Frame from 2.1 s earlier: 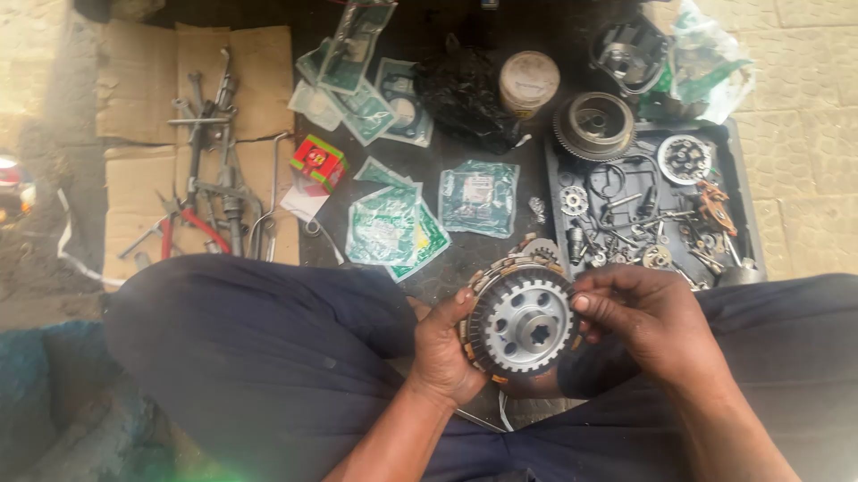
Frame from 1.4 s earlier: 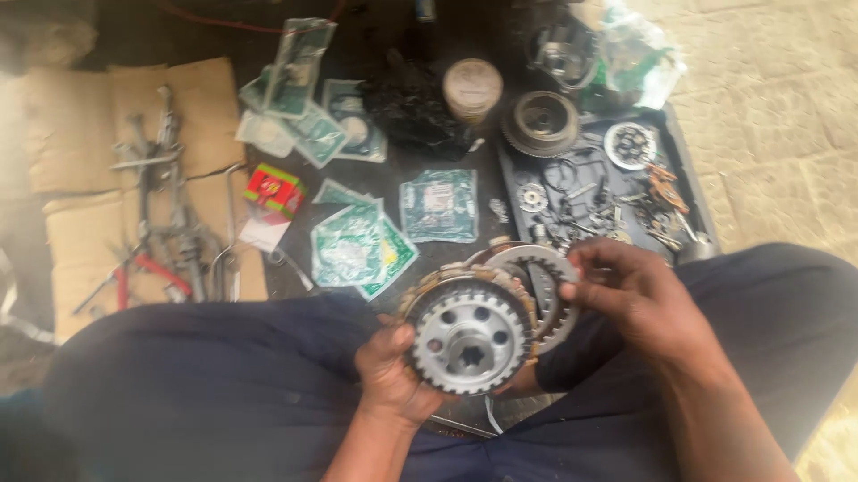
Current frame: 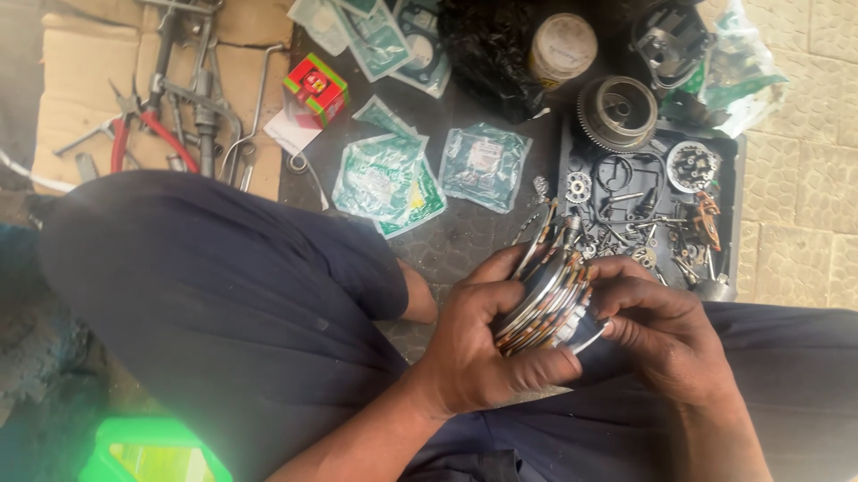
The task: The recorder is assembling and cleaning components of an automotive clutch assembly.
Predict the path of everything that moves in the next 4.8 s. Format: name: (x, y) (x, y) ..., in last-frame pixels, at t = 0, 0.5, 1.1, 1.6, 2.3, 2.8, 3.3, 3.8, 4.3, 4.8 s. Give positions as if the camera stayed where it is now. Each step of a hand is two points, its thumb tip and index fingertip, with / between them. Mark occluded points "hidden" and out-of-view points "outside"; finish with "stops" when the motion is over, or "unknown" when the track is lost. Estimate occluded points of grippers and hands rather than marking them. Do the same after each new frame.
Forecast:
clutch hub with plate stack: (546, 305) (527, 303) (508, 329) (507, 332) (528, 325) (498, 292) (515, 298) (513, 294) (496, 286) (503, 297)
toothed steel clutch ring: (587, 340) (556, 341) (539, 360) (532, 350) (527, 336) (497, 296) hidden hidden hidden hidden
brown tabbed friction ring: hidden hidden hidden hidden (598, 280) (626, 266) (516, 307) (513, 297) (496, 290) (504, 302)
brown tabbed friction ring: hidden hidden hidden hidden hidden (565, 272) (569, 280) (573, 286) (711, 220) (595, 339)
left hand: (580, 370)/(563, 319) (499, 306)/(534, 325) (462, 258)/(526, 312) (450, 236)/(525, 277) (487, 296)/(530, 288) (435, 272)/(494, 258) (453, 252)/(503, 252) (456, 278)/(506, 251) (447, 269)/(493, 234) (454, 281)/(494, 248)
right hand: (604, 328)/(600, 319) (585, 328)/(584, 318) (577, 337)/(565, 316) (560, 307)/(554, 290) (606, 302)/(611, 276) (694, 256)/(695, 242) (569, 282)/(568, 259) (611, 283)/(611, 254) (765, 240)/(761, 230) (654, 312)/(641, 305)

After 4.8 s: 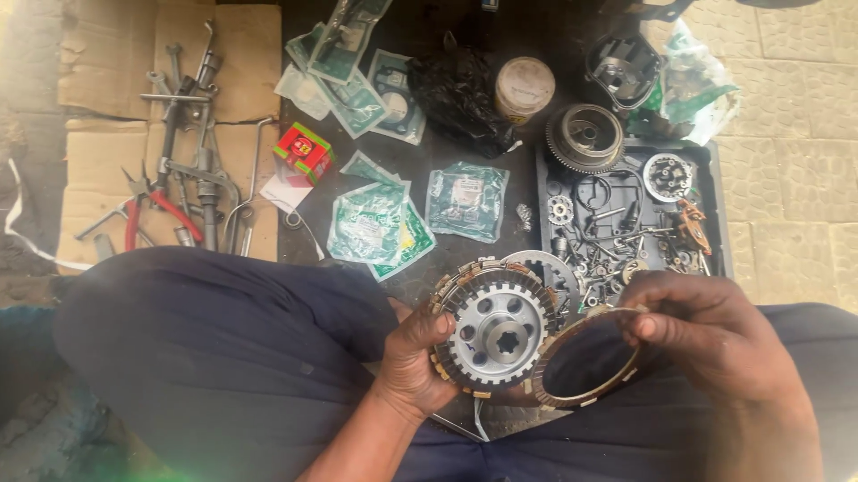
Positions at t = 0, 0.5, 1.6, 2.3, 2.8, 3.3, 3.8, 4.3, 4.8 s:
clutch hub with plate stack: (493, 328) (514, 333) (532, 346) (528, 342) (529, 345) (528, 343) (530, 347) (508, 333) (496, 338)
brown tabbed friction ring: (495, 332) (516, 337) hidden hidden hidden hidden hidden (511, 336) (495, 342)
brown tabbed friction ring: (590, 357) (570, 391) (597, 410) (587, 407) (587, 405) (584, 405) (584, 405) (587, 408) (613, 395)
toothed steel clutch ring: (542, 288) (559, 293) (535, 287) (532, 281) (532, 281) (528, 283) (534, 282) (538, 292) (541, 299)
left hand: (444, 318)/(481, 283) (479, 337)/(514, 308) (532, 413)/(530, 368) (531, 402)/(536, 355) (532, 406)/(536, 356) (529, 407)/(532, 361) (533, 407)/(532, 362) (522, 382)/(526, 336) (449, 349)/(484, 291)
right hand: (640, 324)/(627, 320) (603, 357)/(595, 358) (570, 350)/(550, 307) (564, 342)/(544, 303) (564, 342)/(546, 305) (566, 342)/(546, 303) (568, 344)/(549, 304) (563, 344)/(542, 313) (581, 312)/(574, 326)

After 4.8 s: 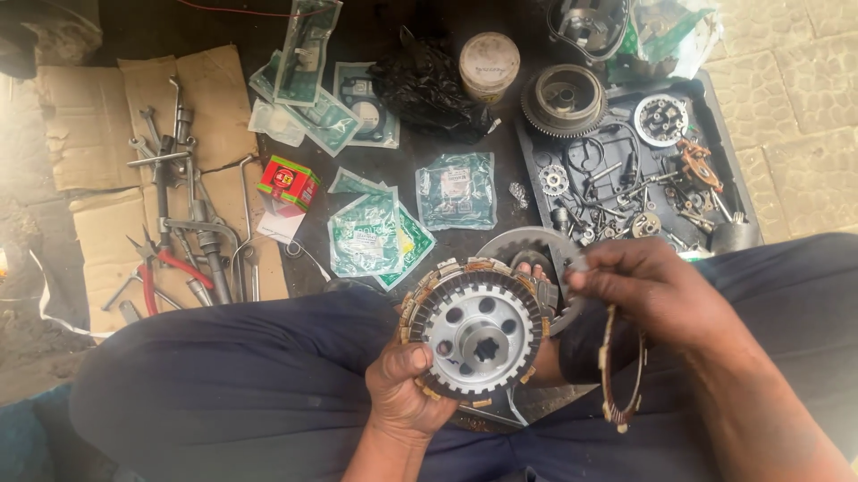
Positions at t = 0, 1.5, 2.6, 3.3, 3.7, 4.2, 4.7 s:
clutch hub with plate stack: (475, 332) (459, 344) (485, 344) (489, 346) (494, 333) (479, 328) (469, 320)
brown tabbed friction ring: (623, 366) (566, 405) (568, 390) (572, 370) (510, 337) (483, 331) (469, 323)
toothed steel clutch ring: (532, 278) (526, 377) (508, 369) (493, 351) (497, 337) hidden hidden
left hand: (422, 353)/(460, 285) (478, 418)/(484, 352) (441, 363)/(488, 321) (444, 334)/(486, 314) (431, 310)/(477, 298) (442, 322)/(479, 299) (442, 338)/(464, 284)
right hand: (575, 284)/(572, 300) (540, 371)/(539, 370) (544, 329)/(550, 330) (524, 312)/(551, 313) (534, 290)/(515, 272) (514, 300)/(512, 278) (505, 315)/(491, 261)

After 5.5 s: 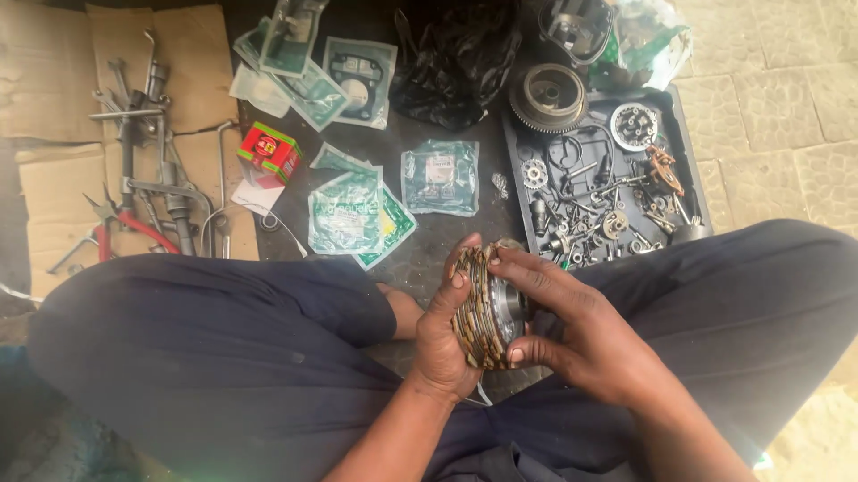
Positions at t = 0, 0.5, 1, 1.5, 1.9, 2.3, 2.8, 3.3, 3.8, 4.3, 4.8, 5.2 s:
clutch hub with plate stack: (488, 307) (488, 306) (494, 308) (509, 316) (489, 315) (500, 327) (502, 321) (498, 319) (497, 322) (495, 322) (498, 322) (486, 321)
brown tabbed friction ring: (496, 307) (499, 306) (516, 310) (538, 315) hidden hidden hidden hidden hidden hidden hidden hidden
left hand: (456, 274)/(479, 236) (474, 281)/(473, 238) (467, 285)/(473, 234) (481, 332)/(488, 233) (432, 299)/(474, 236) (496, 365)/(492, 243) (463, 308)/(483, 238) (451, 309)/(473, 239) (440, 303)/(477, 243) (439, 294)/(483, 246) (447, 298)/(490, 245) (418, 279)/(480, 242)
right hand: (507, 360)/(490, 266) (516, 355)/(504, 270) (531, 326)/(519, 283) (543, 312)/(542, 292) (518, 337)/(517, 298) (518, 323)/(519, 285) (515, 326)/(515, 284) (500, 339)/(499, 302) (498, 352)/(497, 318) (487, 352)/(490, 320) (493, 359)/(495, 321) (536, 351)/(530, 296)

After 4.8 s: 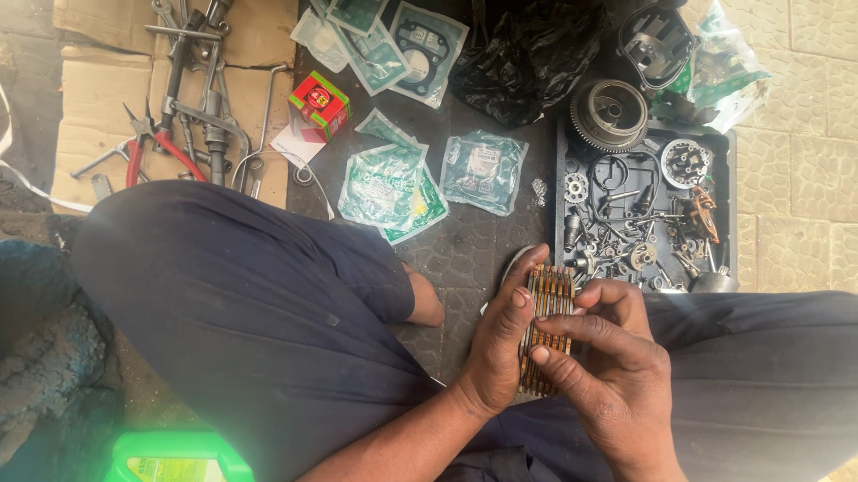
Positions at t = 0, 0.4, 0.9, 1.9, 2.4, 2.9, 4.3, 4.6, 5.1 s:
clutch hub with plate stack: (548, 328) (535, 324) (542, 326) (502, 262) (448, 136) (516, 157) (483, 190) (497, 162) (564, 133)
round metal clutch pressure plate: (684, 162) (684, 162) (684, 162) (684, 162) (684, 162) (684, 162) (656, 204) (709, 169) (650, 168)
left hand: (510, 293)/(546, 251) (480, 269)/(537, 246) (502, 278)/(534, 245) (462, 233)/(486, 201) (342, 93)/(409, 57) (484, 135)/(498, 123) (465, 193)/(453, 180) (484, 172)/(464, 150) (615, 165)/(606, 191)
right hand: (537, 363)/(545, 326) (579, 364)/(581, 309) (560, 348)/(559, 307) (557, 368)/(564, 336) outside (568, 426)/(541, 423) (664, 195)/(678, 180) (713, 167)/(737, 153) (723, 153)/(710, 101)

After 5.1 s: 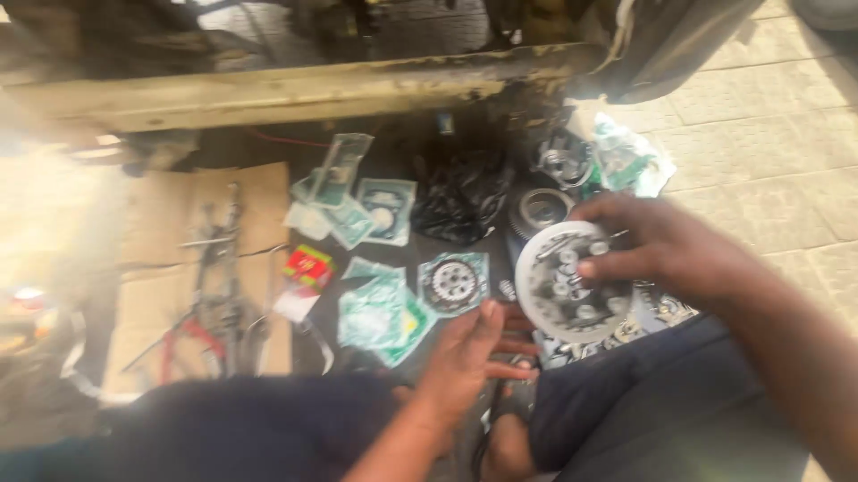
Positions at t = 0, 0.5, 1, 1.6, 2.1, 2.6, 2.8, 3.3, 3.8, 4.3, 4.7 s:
round metal clutch pressure plate: (574, 281) (562, 342) (519, 380) (482, 323) (420, 318) (498, 367) (487, 375) (497, 398) (491, 429) (480, 395) (482, 400)
grey cleaning rag: hidden hidden hidden hidden outside (481, 349) (516, 409) (513, 388) (503, 411) (559, 421) (503, 453)
left hand: (495, 314)/(522, 322) (550, 362)/(558, 357) (529, 392)/(530, 390) (458, 334)/(470, 330) (379, 305)/(418, 313) (499, 362)/(479, 381) (491, 362)/(477, 386) (485, 367)/(497, 390) (483, 375)/(510, 393) (467, 366)/(489, 378) (461, 379)/(478, 379)
right hand: (589, 275)/(572, 232) (560, 355)/(572, 338) (532, 370)/(532, 355) (536, 459)/(525, 440) outside (496, 381)/(517, 358) (506, 381)/(512, 364) (520, 416)/(509, 373) (532, 433)/(504, 404) (559, 451)/(546, 406) (524, 443)/(515, 430)

